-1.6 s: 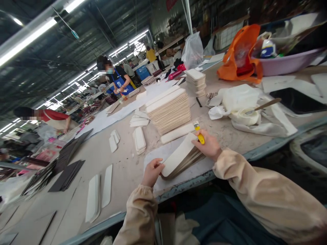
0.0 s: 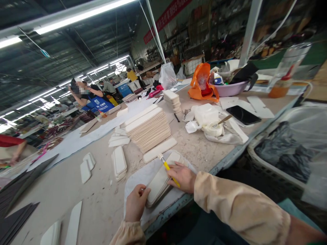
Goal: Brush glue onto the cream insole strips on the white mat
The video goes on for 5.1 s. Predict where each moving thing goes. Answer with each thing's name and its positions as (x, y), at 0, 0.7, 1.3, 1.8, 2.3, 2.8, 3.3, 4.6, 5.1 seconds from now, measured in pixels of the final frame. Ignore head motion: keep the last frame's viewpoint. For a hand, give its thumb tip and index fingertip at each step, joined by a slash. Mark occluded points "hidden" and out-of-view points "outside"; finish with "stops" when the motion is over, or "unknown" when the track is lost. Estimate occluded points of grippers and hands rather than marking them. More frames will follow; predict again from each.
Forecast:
yellow-handled glue brush: (169, 169) (183, 150) (188, 141) (188, 142) (189, 143) stops
cream insole strip: (162, 178) (163, 177) (170, 175) (179, 181) (181, 181) (183, 181) (185, 177) (185, 180) (180, 182)
beige backing board: (163, 181) (165, 179) (172, 177) (182, 183) (183, 182) (186, 182) (187, 179) (187, 182) (182, 184)
left hand: (148, 189)/(147, 190) (147, 190)/(145, 186) (164, 186)/(162, 188) (176, 194)/(174, 194) (178, 196)/(175, 199) (181, 197)/(179, 199) (179, 197)/(186, 193) (191, 211)/(190, 201) (180, 211)/(179, 208)
right hand: (169, 183)/(170, 180) (178, 157)/(180, 155) (180, 147)/(188, 145) (182, 147)/(188, 145) (180, 147)/(188, 145) (182, 148)/(189, 146) (182, 147)/(189, 145) (180, 147)/(187, 146) (178, 149)/(185, 147)

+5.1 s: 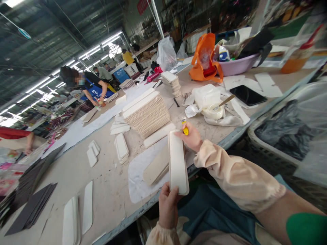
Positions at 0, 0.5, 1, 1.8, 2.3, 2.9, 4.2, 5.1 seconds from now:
yellow-handled glue brush: (185, 128) (178, 133) (166, 157) (176, 137) (179, 133) (185, 127) (185, 126) (183, 122)
cream insole strip: (177, 162) (168, 165) (168, 169) (168, 167) (169, 167) (171, 163) (172, 162) (161, 145)
beige backing board: (178, 163) (169, 166) (169, 170) (169, 169) (170, 168) (171, 164) (172, 163) (161, 146)
left hand: (177, 186)/(176, 183) (160, 186)/(161, 187) (163, 186)/(161, 185) (162, 185)/(161, 186) (161, 186)/(161, 186) (162, 184)/(160, 185) (164, 184)/(162, 180) (146, 156)/(146, 156)
right hand: (176, 133)/(183, 130) (172, 140)/(175, 137) (167, 173)/(168, 168) (173, 144)/(174, 141) (175, 141)/(176, 137) (178, 133)/(184, 130) (178, 133)/(185, 129) (175, 126)/(181, 124)

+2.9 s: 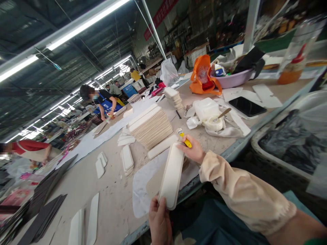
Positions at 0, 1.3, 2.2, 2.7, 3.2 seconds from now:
yellow-handled glue brush: (184, 140) (185, 139) (184, 134) (178, 130) (179, 129)
cream insole strip: (172, 176) (173, 174) (162, 158) (161, 145) (162, 146)
beige backing board: (173, 177) (173, 176) (163, 159) (161, 146) (162, 147)
left hand: (164, 198)/(162, 199) (166, 198)/(164, 194) (149, 169)/(149, 168) (149, 151)/(146, 151) (148, 152)/(147, 154)
right hand: (178, 145)/(184, 143) (178, 146)/(185, 142) (176, 139)/(182, 136) (174, 135)/(177, 132) (174, 135)/(178, 132)

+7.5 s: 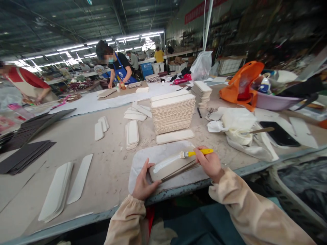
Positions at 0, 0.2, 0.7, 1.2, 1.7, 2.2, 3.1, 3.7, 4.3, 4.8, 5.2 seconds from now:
yellow-handled glue brush: (197, 153) (205, 149) (179, 163) (177, 166) (202, 152) (194, 157) (194, 154) (169, 167) (174, 170) (205, 151) (204, 149)
right hand: (196, 149)/(196, 158) (204, 146)/(203, 151) (180, 158)/(179, 163) (176, 163)/(177, 174) (202, 149)/(204, 161) (195, 153)/(196, 165) (195, 151)/(193, 155) (169, 164)/(168, 167) (173, 167)/(172, 171) (205, 148)/(203, 155) (204, 147)/(201, 154)

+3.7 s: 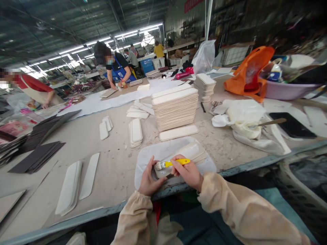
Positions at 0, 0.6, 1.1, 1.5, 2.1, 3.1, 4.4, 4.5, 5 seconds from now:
yellow-handled glue brush: (173, 163) (178, 166) (210, 146) (208, 145) (205, 146) (220, 144) (218, 139) stops
left hand: (164, 178)/(153, 157) (164, 178)/(154, 157) (164, 176)/(155, 157) (164, 176)/(156, 158) (163, 176)/(155, 158) (163, 176)/(156, 158) (96, 182)/(91, 184) (94, 185)/(90, 191) (87, 188)/(88, 193)
right hand: (173, 161)/(172, 163) (177, 163)/(177, 167) (209, 143)/(208, 150) (208, 142)/(206, 150) (206, 143)/(203, 147) (219, 141)/(219, 150) (219, 137)/(217, 139) (218, 138)/(217, 138) (219, 138)/(217, 136)

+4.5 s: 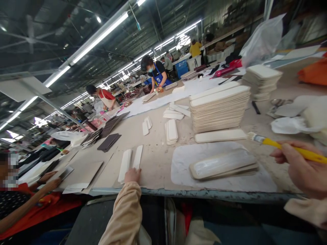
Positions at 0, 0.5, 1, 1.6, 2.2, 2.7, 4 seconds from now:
yellow-handled glue brush: (286, 148) (287, 146) (300, 143) (284, 146) (266, 147) (261, 147) (266, 145)
cream insole strip: (125, 165) (125, 165) (136, 143) (231, 164) (221, 162) (220, 162) (218, 164)
left hand: (140, 168)/(137, 172) (136, 169)/(136, 173) (137, 159)/(138, 161) (204, 161)/(202, 164) (197, 163)/(193, 161) (196, 162)/(193, 163) (197, 167)/(192, 163)
right hand: (284, 144)/(281, 146) (286, 145)/(281, 143) (295, 145)/(283, 140) (262, 148)/(273, 148) (248, 153)/(255, 152) (248, 154)/(252, 152) (251, 155)/(253, 152)

